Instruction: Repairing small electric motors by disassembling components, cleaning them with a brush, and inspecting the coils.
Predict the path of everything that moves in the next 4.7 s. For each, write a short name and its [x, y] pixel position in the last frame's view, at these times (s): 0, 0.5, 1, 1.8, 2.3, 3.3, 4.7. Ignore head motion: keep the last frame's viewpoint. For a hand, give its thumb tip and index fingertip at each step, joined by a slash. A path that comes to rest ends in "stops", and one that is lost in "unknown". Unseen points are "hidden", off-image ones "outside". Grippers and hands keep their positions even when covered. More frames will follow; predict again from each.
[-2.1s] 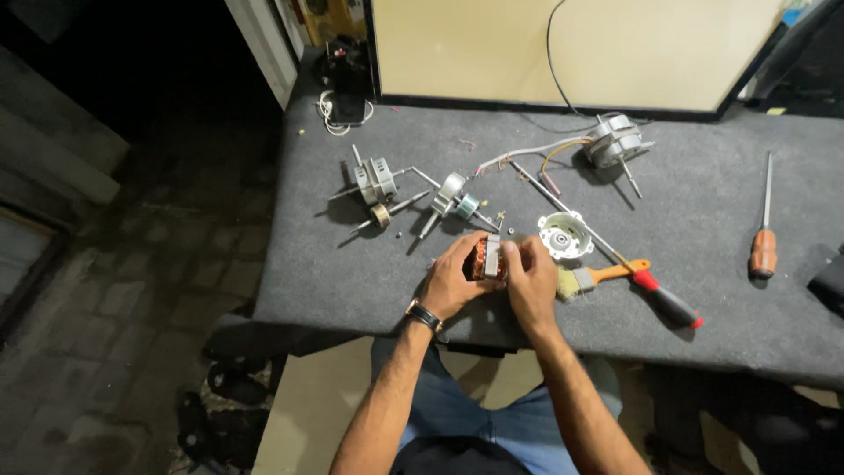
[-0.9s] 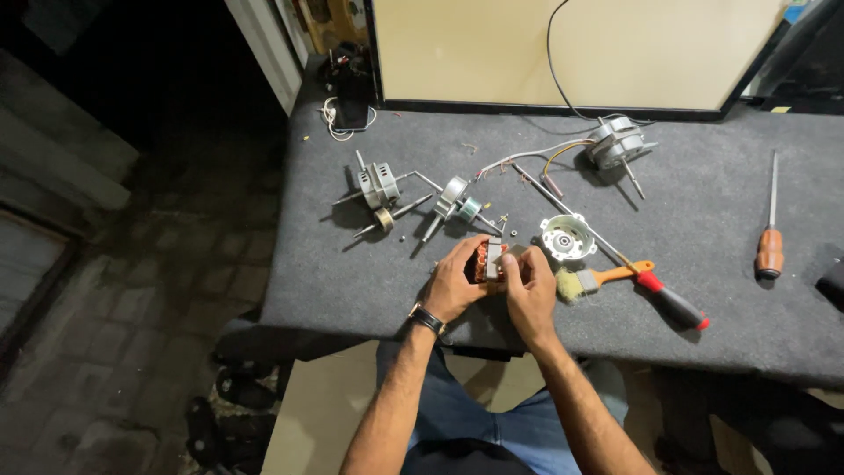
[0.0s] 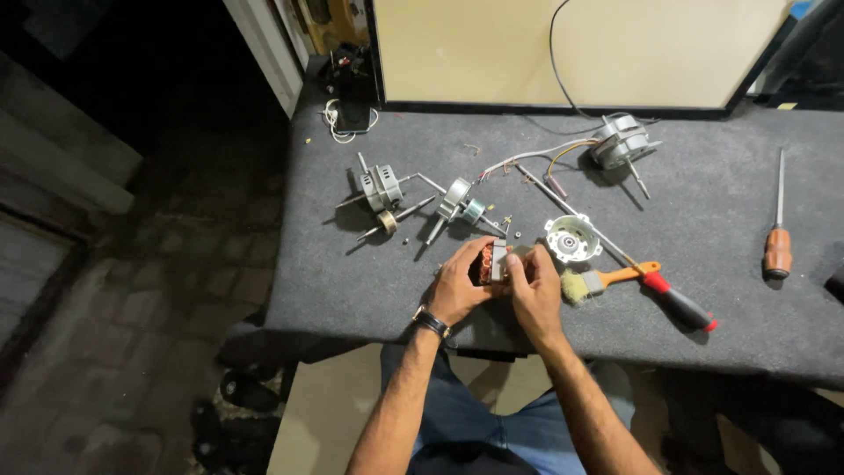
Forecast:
small piece of sandpaper: [516, 252] [514, 243] [514, 259] [516, 249] [518, 268] [547, 293] [554, 284]
right hand: [516, 252]/[520, 264] [513, 249]/[518, 260] [510, 261]/[516, 274] [512, 256]/[517, 267] [516, 272]/[522, 283] [555, 287]/[566, 284] [552, 288]/[557, 282]

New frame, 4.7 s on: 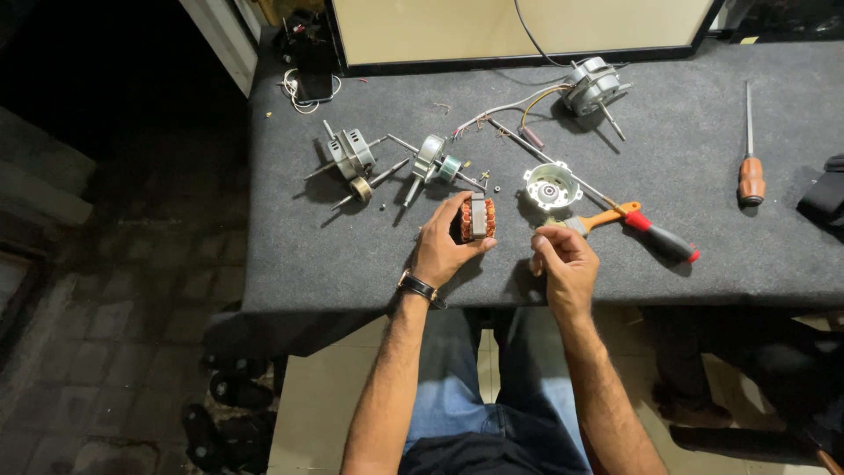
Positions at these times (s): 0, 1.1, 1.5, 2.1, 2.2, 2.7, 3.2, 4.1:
small piece of sandpaper: [538, 234] [534, 235] [535, 235] [535, 235] [533, 235] [531, 241] [504, 214] [499, 217]
left hand: [497, 246]/[473, 192] [503, 262]/[481, 209] stops
right hand: [536, 238]/[540, 231] [536, 239]/[540, 236] [536, 237]/[539, 233] [539, 239]/[540, 233] [543, 240]/[539, 232] [538, 239]/[539, 236] [510, 209]/[514, 213] [503, 209]/[510, 224]

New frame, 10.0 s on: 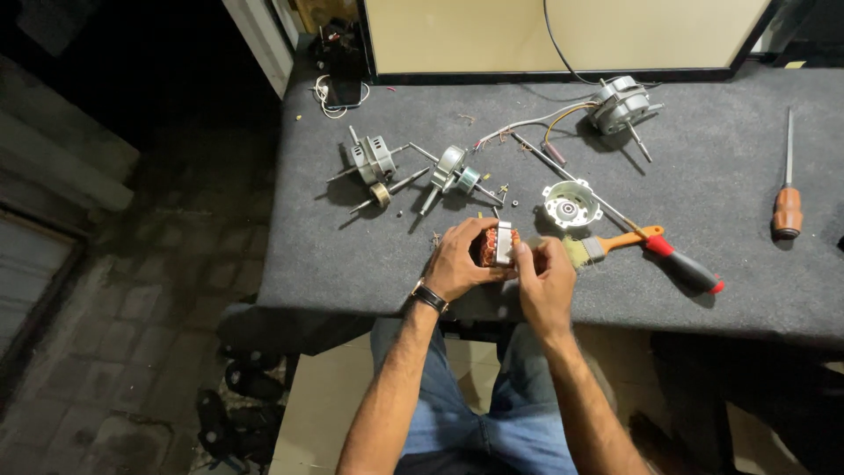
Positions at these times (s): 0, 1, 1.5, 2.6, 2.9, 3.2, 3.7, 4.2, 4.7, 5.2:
small piece of sandpaper: [518, 248] [514, 237] [519, 240] [525, 237] [523, 231] [519, 230] [521, 239] [518, 235] [522, 228] [517, 238]
right hand: [522, 242]/[530, 252] [521, 232]/[530, 244] stops

